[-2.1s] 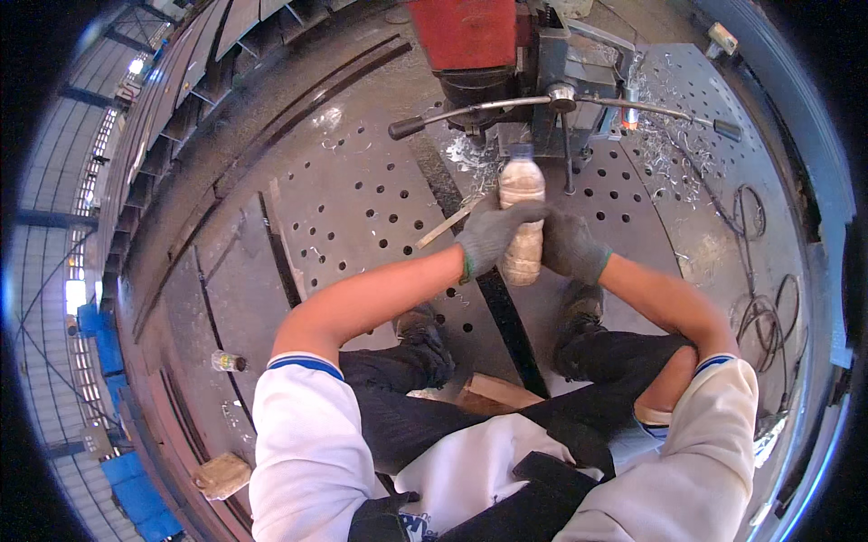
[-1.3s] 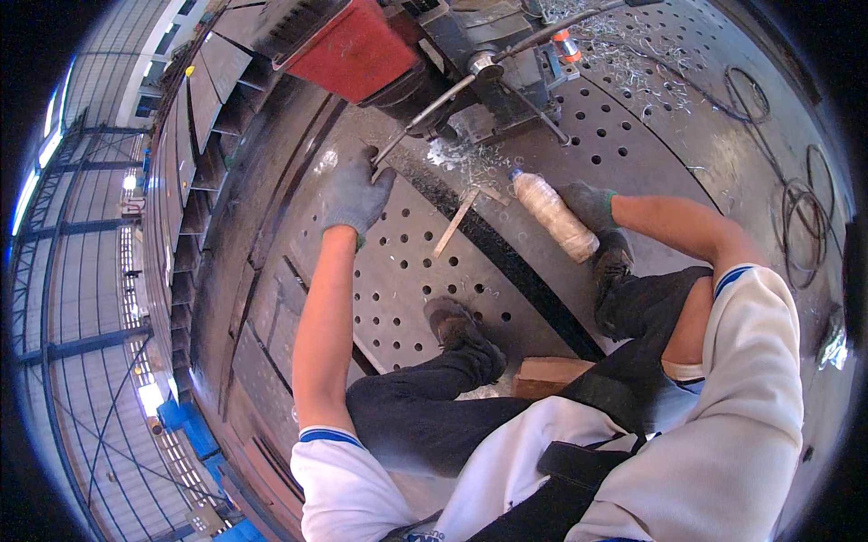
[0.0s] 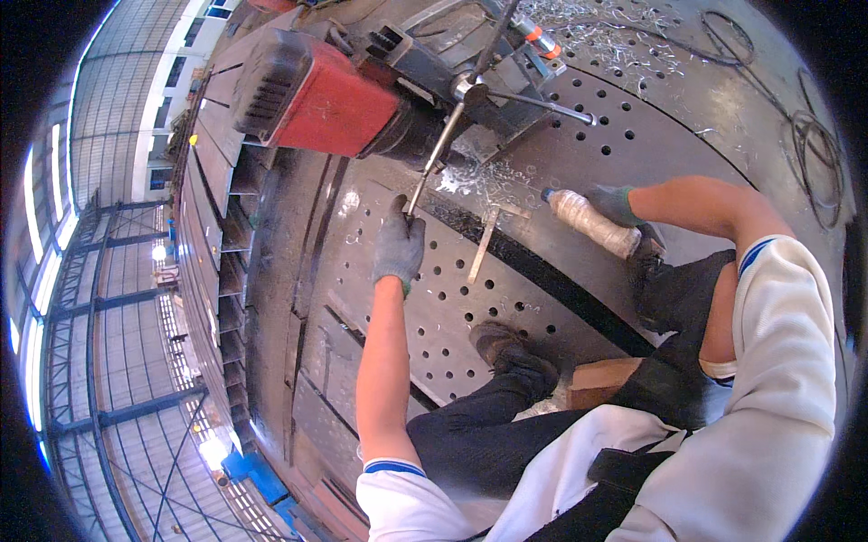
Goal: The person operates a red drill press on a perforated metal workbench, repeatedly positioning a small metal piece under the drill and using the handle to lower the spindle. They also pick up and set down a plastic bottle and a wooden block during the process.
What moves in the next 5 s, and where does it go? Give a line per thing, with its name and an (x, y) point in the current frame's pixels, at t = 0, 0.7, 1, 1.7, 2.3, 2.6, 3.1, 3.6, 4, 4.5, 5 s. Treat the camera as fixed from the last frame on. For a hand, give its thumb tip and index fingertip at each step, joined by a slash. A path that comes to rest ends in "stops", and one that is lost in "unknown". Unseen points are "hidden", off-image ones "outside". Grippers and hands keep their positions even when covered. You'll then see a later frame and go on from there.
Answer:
plastic bottle with blue cap: (593, 224) (590, 211) (592, 213) (595, 212) (583, 207) (581, 209) (595, 214) (590, 220) (586, 219) (578, 218) (587, 218)
three-spoke metal drill feed handle: (469, 89) (483, 73) (478, 78) (480, 74) (482, 74) (479, 74) (481, 75) stops
right hand: (574, 214)/(580, 214) (598, 213)/(588, 202) (587, 207)/(581, 209) (586, 202)/(579, 209) (584, 206)/(575, 206) (579, 207)/(569, 211) (596, 222)/(585, 212) (590, 226)/(579, 214) (585, 225)/(577, 213) (576, 220)/(567, 214) (583, 209)/(582, 212)

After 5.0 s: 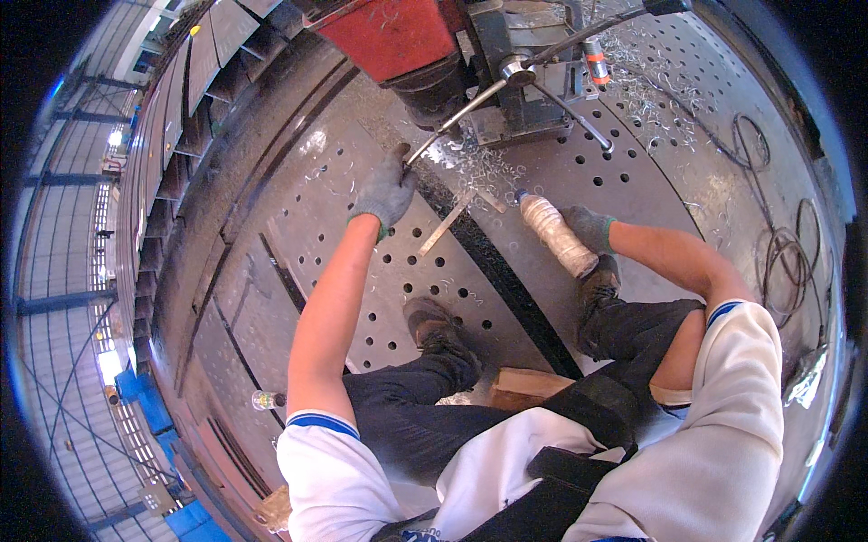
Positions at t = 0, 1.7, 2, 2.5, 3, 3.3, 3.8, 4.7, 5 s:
right hand: (555, 225)/(553, 228) (542, 225)/(536, 227) (546, 231)/(541, 229) (555, 239)/(550, 227) (555, 238)/(551, 228) (559, 238)/(556, 231) (560, 227)/(557, 227) (543, 216)/(533, 220) (556, 233)/(549, 223)

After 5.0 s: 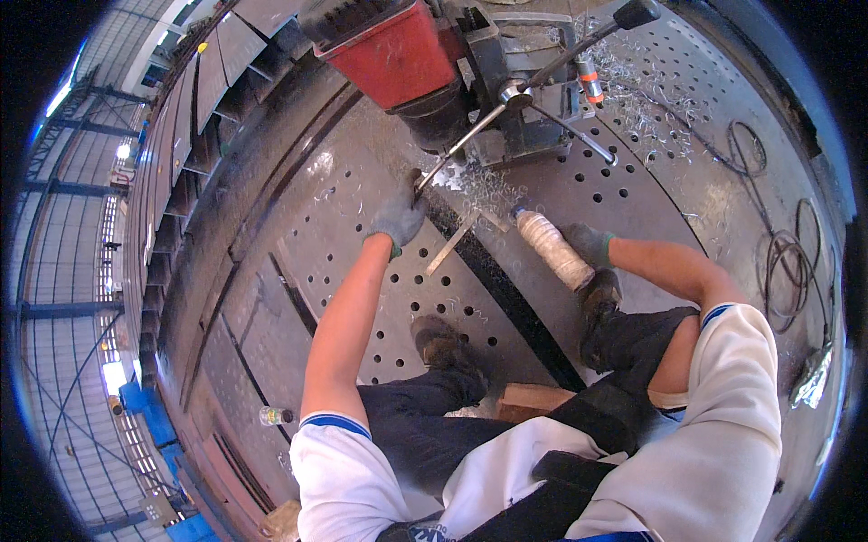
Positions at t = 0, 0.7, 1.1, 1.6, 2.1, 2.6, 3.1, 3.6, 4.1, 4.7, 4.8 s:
left hand: (422, 199)/(413, 172) (423, 202)/(414, 175) (419, 199)/(404, 173) (428, 201)/(419, 178) (433, 200)/(424, 172) (438, 200)/(427, 184) (421, 205)/(411, 179) stops
right hand: (557, 251)/(549, 241) (558, 252)/(552, 246) (549, 245)/(545, 242) (551, 226)/(540, 236) (565, 252)/(557, 245) (558, 244)/(551, 242) (556, 255)/(550, 248) stops

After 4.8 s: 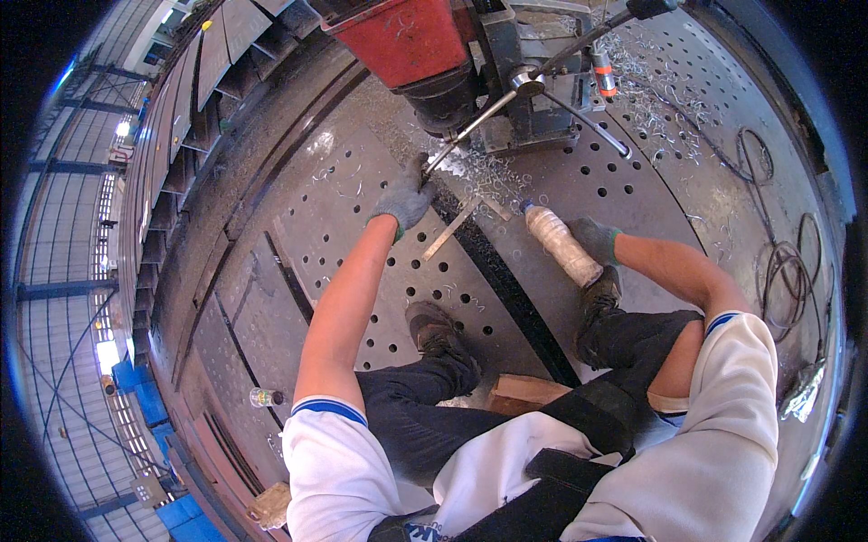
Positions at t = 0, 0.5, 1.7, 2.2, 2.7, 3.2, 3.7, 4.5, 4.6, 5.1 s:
plastic bottle with blue cap: (563, 244) (565, 242) (565, 243) (577, 225) (553, 256) (575, 228) (562, 243) (563, 242) stops
three-spoke metal drill feed handle: (526, 81) (532, 82) (530, 82) (557, 65) (511, 121) (556, 72) (524, 79) stops
left hand: (434, 180)/(423, 154) (436, 180)/(424, 153) (438, 182)/(425, 154) (447, 186)/(436, 179) (435, 229)/(423, 203) (455, 180)/(447, 155) (435, 182)/(425, 154) stops
right hand: (565, 244)/(558, 237) (566, 247)/(559, 239) (563, 247)/(557, 237) (566, 234)/(560, 225) (553, 246)/(544, 252) (580, 231)/(572, 226) (563, 241)/(559, 234) (564, 237)/(559, 229) (563, 236)/(558, 230) (559, 239)/(553, 233)

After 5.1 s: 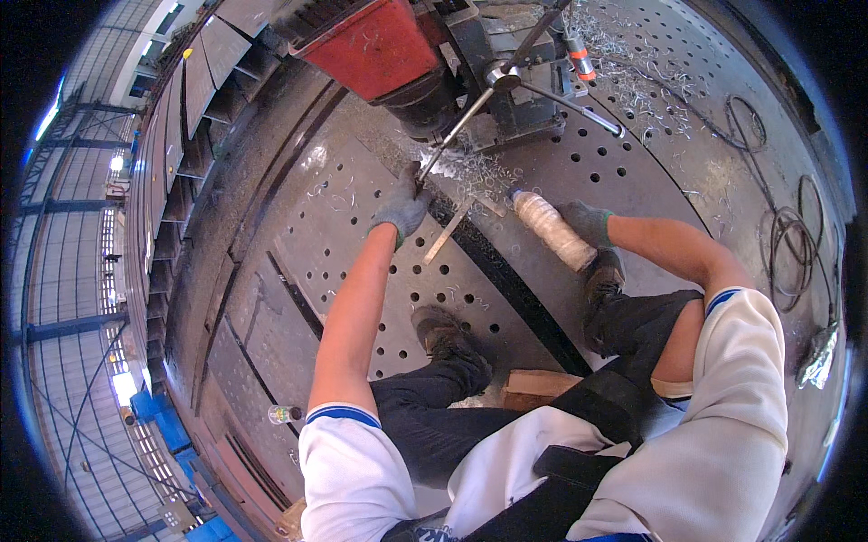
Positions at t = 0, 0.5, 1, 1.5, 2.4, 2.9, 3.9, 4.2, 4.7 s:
right hand: (553, 231)/(546, 225) (554, 230)/(547, 227) (555, 218)/(546, 219) (562, 229)/(554, 223) (572, 223)/(566, 218) (557, 235)/(548, 222) (554, 231)/(546, 225) (548, 222)/(539, 219) (555, 230)/(550, 225)

